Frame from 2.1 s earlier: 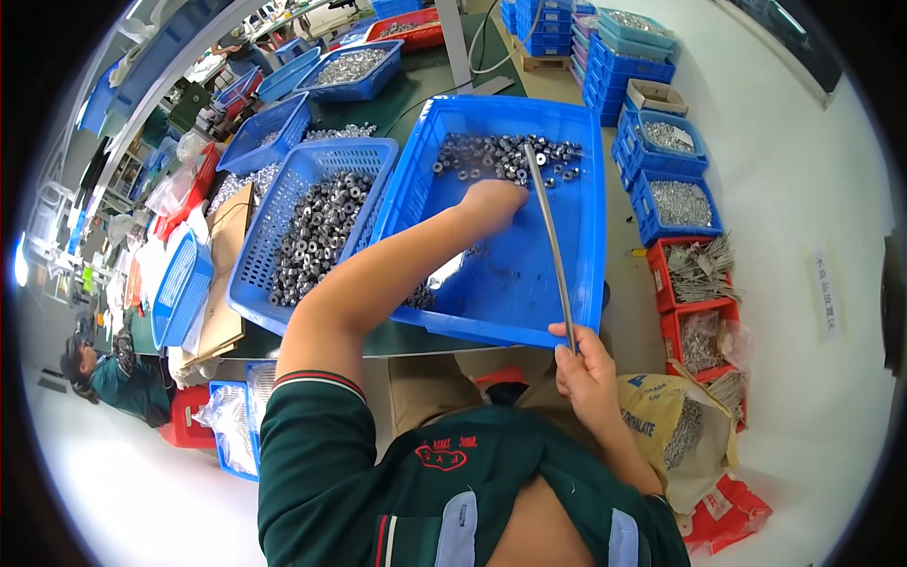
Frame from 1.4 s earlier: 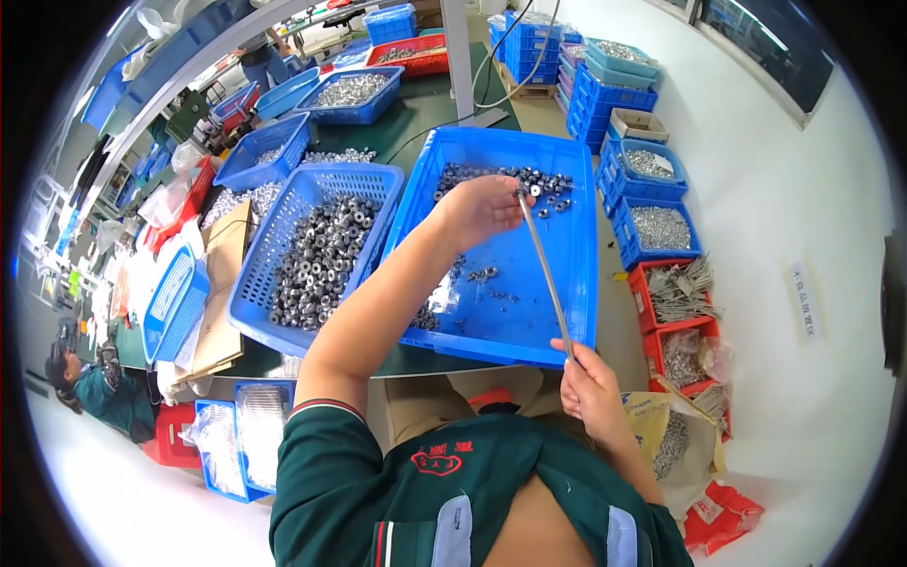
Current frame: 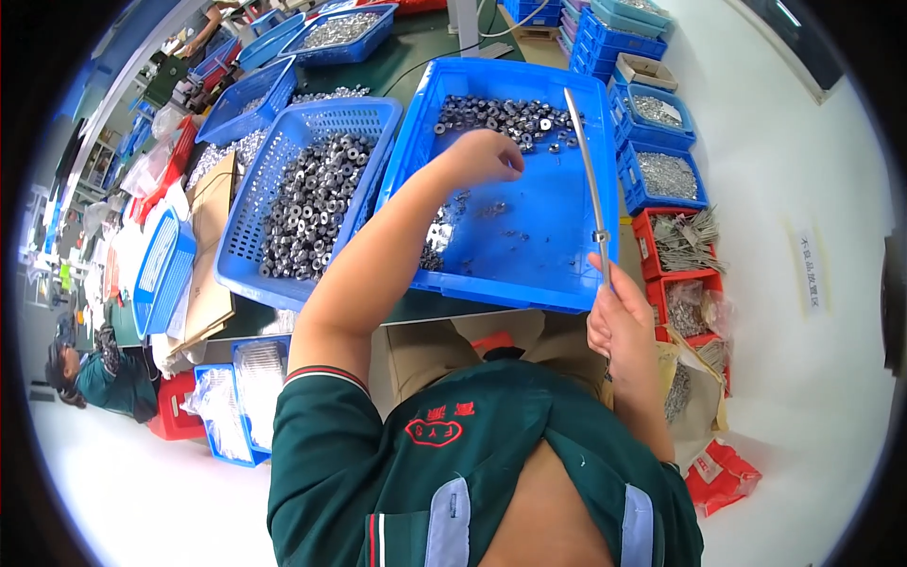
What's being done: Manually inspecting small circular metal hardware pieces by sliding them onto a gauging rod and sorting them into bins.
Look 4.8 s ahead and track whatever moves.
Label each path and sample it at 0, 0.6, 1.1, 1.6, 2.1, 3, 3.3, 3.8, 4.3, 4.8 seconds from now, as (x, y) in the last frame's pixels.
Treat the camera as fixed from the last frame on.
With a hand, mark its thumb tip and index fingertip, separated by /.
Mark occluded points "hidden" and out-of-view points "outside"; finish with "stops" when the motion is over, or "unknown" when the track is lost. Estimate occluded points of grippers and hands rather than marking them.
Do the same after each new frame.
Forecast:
long steel gauging rod: (590, 184) (590, 181) (552, 184) (561, 187) (580, 170) (616, 173) (621, 171) (624, 173) (612, 175) (562, 184)
small round metal ring: (601, 237) (600, 236) (578, 239) (579, 236) (596, 222) (621, 237) (627, 236) (627, 237) (619, 238) (585, 247)
small round metal ring: hidden hidden (507, 104) (541, 142) (589, 200) (621, 226) (626, 225) (626, 227) (619, 226) (581, 236)
left hand: (515, 176)/(517, 168) (509, 175)/(514, 170) (502, 94)/(519, 104) (542, 141)/(547, 142) (540, 165)/(545, 167) (541, 134)/(533, 114) (538, 144)/(536, 128) (520, 186)/(526, 171) (519, 190)/(521, 176) (492, 87)/(512, 90)
right hand: (602, 289)/(590, 256) (600, 288)/(590, 257) (590, 293)/(577, 264) (591, 294)/(581, 264) (602, 278)/(588, 251) (620, 285)/(607, 254) (621, 285)/(609, 254) (620, 291)/(610, 255) (617, 289)/(606, 256) (591, 299)/(581, 270)

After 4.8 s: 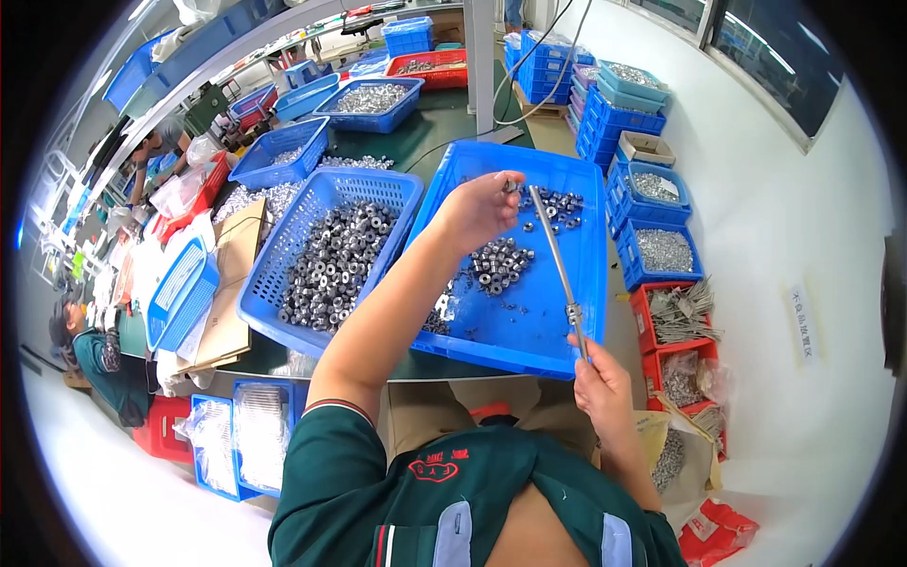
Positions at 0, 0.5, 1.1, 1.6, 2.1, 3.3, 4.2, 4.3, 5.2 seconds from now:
long steel gauging rod: (557, 262) (545, 262) (557, 254) (576, 264) (571, 260) (551, 273) (564, 265) (565, 264) (543, 272)
small round metal ring: (510, 186) (509, 188) (566, 287) (583, 295) (578, 293) (562, 305) (574, 306) (576, 307) (558, 312)
small round metal ring: hidden hidden hidden hidden hidden (529, 207) (569, 288) (573, 297) (554, 302)
left hand: (502, 174)/(518, 177) (501, 171)/(518, 185) (567, 278)/(577, 275) (503, 211)/(503, 208) (518, 247)/(516, 241) (524, 200)/(534, 189) (468, 237)/(472, 233) (466, 241)/(471, 238) (503, 179)/(516, 186)

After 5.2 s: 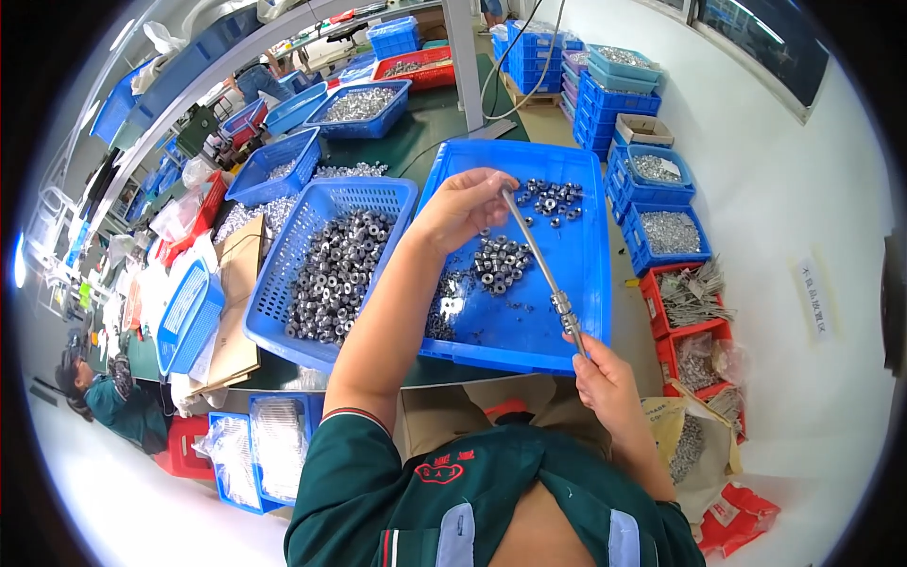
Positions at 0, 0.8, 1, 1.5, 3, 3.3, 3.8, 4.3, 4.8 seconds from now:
long steel gauging rod: (544, 268) (556, 256) (562, 260) (556, 261) (545, 265) (542, 271) (555, 258) stops
small round metal ring: (558, 298) (571, 294) (573, 292) (567, 294) (558, 296) (555, 303) (568, 294) stops
small round metal ring: (505, 189) (566, 284) (570, 282) (564, 284) (554, 288) (551, 295) (566, 285) stops
small round metal ring: hidden hidden hidden hidden (504, 186) (501, 193) (562, 274) stops
left hand: (496, 176)/(510, 182) (552, 289)/(567, 275) (477, 242)/(478, 235) (466, 252)/(465, 254) (494, 177)/(505, 178) (500, 190)/(507, 188) (557, 263)/(569, 259) (469, 255)/(472, 247) (474, 235)/(473, 230)

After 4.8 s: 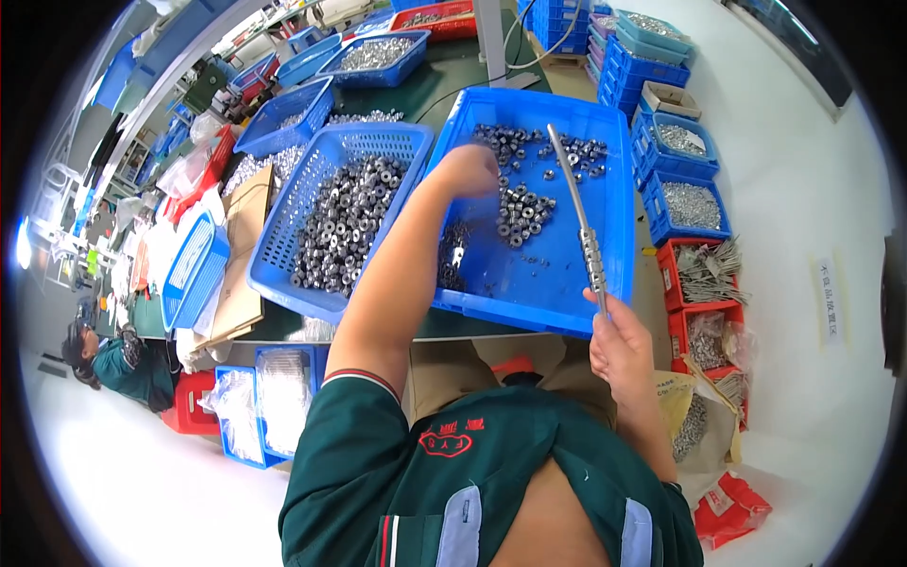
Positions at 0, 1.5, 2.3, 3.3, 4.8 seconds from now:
long steel gauging rod: (582, 217) (587, 112) (576, 104) (578, 215) (594, 203)
small round metal ring: (598, 286) (606, 161) (593, 150) (603, 281) (609, 273)
small round metal ring: (597, 276) (603, 151) (591, 141) (600, 272) (607, 262)
small round metal ring: (594, 266) (599, 140) (588, 131) (596, 261) (604, 251)
small round metal ring: (592, 255) (596, 129) (585, 122) (593, 250) (602, 240)
small round metal ring: (590, 245) (592, 118) (581, 111) (589, 239) (600, 229)
small round metal ring: (587, 234) (587, 107) (576, 102) (585, 229) (597, 218)
small round metal ring: hidden (572, 187) (581, 190) (529, 134) (595, 207)
left hand: (492, 187)/(491, 182) (570, 164)/(576, 188) (580, 174)/(572, 189) (514, 121)/(523, 128) (498, 188)/(500, 174)
right hand: (599, 319)/(588, 293) (588, 208)/(592, 196) (586, 198)/(588, 202) (608, 311)/(597, 324) (608, 304)/(594, 312)

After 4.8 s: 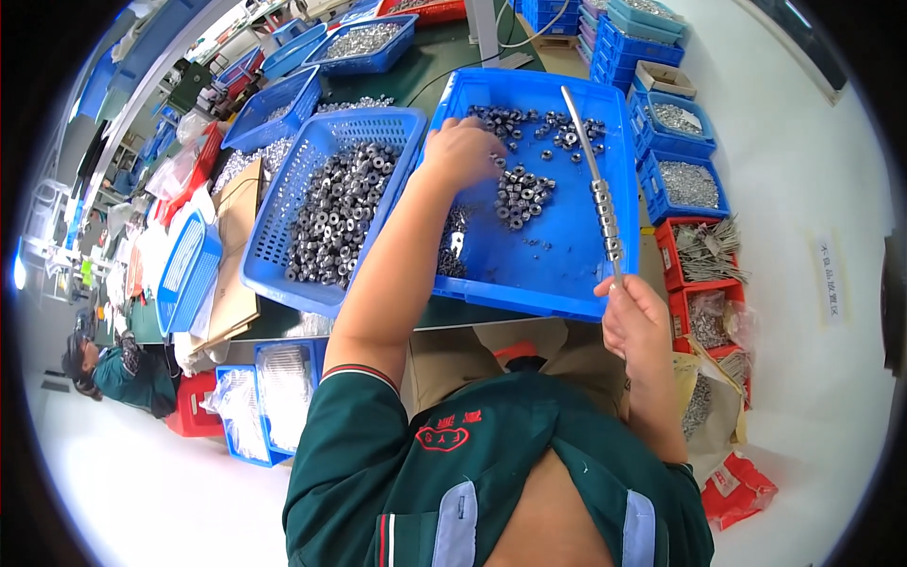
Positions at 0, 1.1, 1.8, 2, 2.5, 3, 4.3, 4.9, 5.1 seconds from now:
long steel gauging rod: (597, 181) (569, 194) (574, 190) (582, 191) (593, 186) (586, 184) (557, 205) (561, 202) (568, 193)
small round metal ring: (615, 254) (597, 261) (600, 262) (605, 262) (613, 260) (608, 255) (589, 278) (591, 284) (595, 273)
small round metal ring: (612, 242) (593, 251) (597, 251) (602, 251) (610, 249) (606, 245) (586, 268) (588, 274) (591, 263)
small round metal ring: (609, 231) (588, 240) (593, 240) (598, 239) (607, 238) (603, 234) (581, 258) (584, 264) (589, 253)
small round metal ring: (607, 220) (584, 229) (589, 229) (596, 229) (604, 227) (599, 222) (577, 247) (580, 253) (584, 242)
small round metal ring: (604, 208) (579, 218) (585, 218) (592, 218) (601, 215) (596, 212) (572, 236) (576, 241) (581, 231)
small round metal ring: (601, 197) (575, 208) (581, 207) (588, 206) (598, 204) (592, 200) (566, 225) (572, 230) (576, 220)
small round metal ring: (598, 186) (570, 198) (577, 196) (584, 196) (595, 193) (589, 188) (562, 216) (567, 219) (572, 210)
small round metal ring: hidden (514, 111) (572, 187) (580, 185) (591, 182) (585, 178) (557, 207) (563, 207) (568, 198)
small round metal ring: hidden hidden hidden hidden hidden hidden (511, 115) (529, 137) (559, 175)
left hand: (495, 169)/(495, 155) (499, 102)/(517, 105) (566, 180)/(573, 173) (545, 161)/(552, 160) (501, 202)/(497, 195) (498, 174)/(497, 175) (499, 111)/(507, 108) (515, 142)/(535, 129) (550, 183)/(567, 167)
right hand: (615, 286)/(601, 295) (603, 293)/(589, 300) (602, 293)/(588, 298) (608, 291)/(592, 297) (614, 292)/(599, 297) (610, 286)/(595, 293) (593, 309)/(579, 313) (599, 312)/(582, 324) (600, 304)/(584, 315)

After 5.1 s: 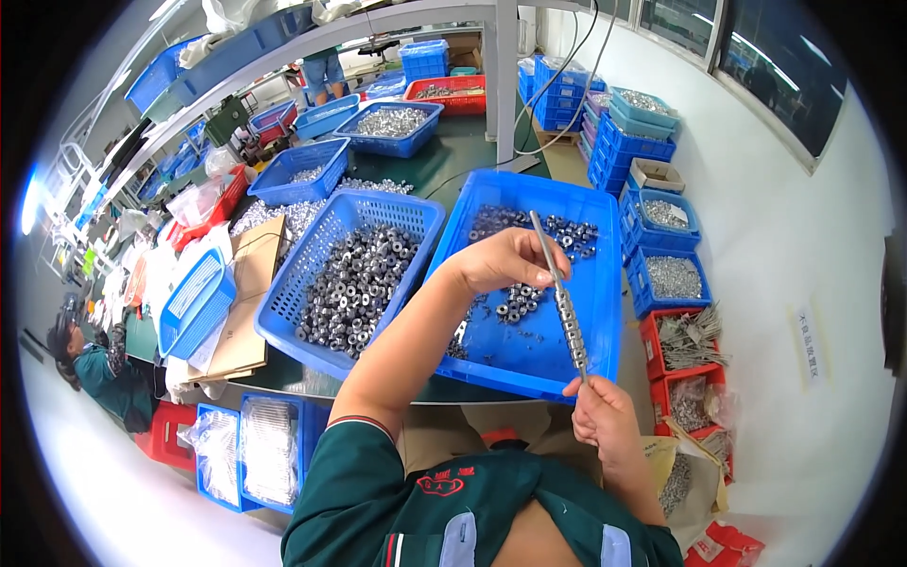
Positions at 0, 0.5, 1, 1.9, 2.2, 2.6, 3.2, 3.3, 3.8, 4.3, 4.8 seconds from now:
long steel gauging rod: (563, 293) (584, 303) (588, 290) (579, 297) (568, 297) (563, 299) (573, 302) (580, 294) (584, 296) (581, 296) (571, 298)
small round metal ring: (581, 361) (595, 362) (599, 354) (592, 359) (588, 361) (585, 362) (589, 362) (592, 357) (595, 359) (594, 358) (587, 361)
small round metal ring: (578, 353) (594, 353) (598, 344) (590, 352) (586, 353) (581, 354) (588, 355) (590, 348) (595, 350) (593, 349) (585, 353)
small round metal ring: (577, 344) (593, 345) (597, 335) (588, 343) (583, 343) (578, 344) (585, 346) (589, 338) (593, 340) (590, 340) (583, 344)
small round metal ring: (574, 335) (590, 336) (594, 326) (587, 334) (579, 334) (576, 336) (583, 336) (587, 329) (591, 331) (589, 331) (582, 335)
small round metal ring: (571, 326) (589, 328) (593, 317) (585, 325) (576, 326) (573, 327) (581, 327) (586, 320) (590, 322) (586, 321) (579, 326)
small round metal ring: (568, 316) (587, 319) (591, 308) (583, 315) (575, 316) (569, 317) (578, 318) (583, 310) (587, 313) (585, 312) (576, 316)
small round metal ring: (565, 308) (586, 310) (590, 298) (581, 306) (572, 307) (566, 309) (575, 308) (582, 300) (585, 304) (583, 302) (574, 307)
small round metal ring: (563, 298) (583, 302) (588, 289) (579, 297) (568, 298) (563, 299) (572, 299) (579, 292) (583, 295) (581, 293) (571, 298)
small round metal ring: (557, 278) (582, 293) (586, 281) (576, 288) (565, 290) (560, 291) (570, 290) (577, 283) (581, 285) (578, 284) (568, 288)
small round metal ring: hidden hidden hidden (526, 238) (524, 219) (535, 223) (566, 280) (575, 274) (578, 277) (576, 276) (565, 280)
left hand: (549, 285)/(564, 271) (507, 283)/(509, 276) (495, 290)/(501, 282) (522, 234)/(526, 232) (514, 210)/(523, 213) (526, 220)/(536, 217) (559, 254)/(568, 261) (533, 256)/(533, 259) (515, 316)/(521, 315) (512, 315)/(515, 311) (519, 224)/(527, 226)
right hand: (584, 387)/(570, 397) (594, 386)/(584, 393) (598, 377)/(586, 384) (592, 382)/(581, 391) stops

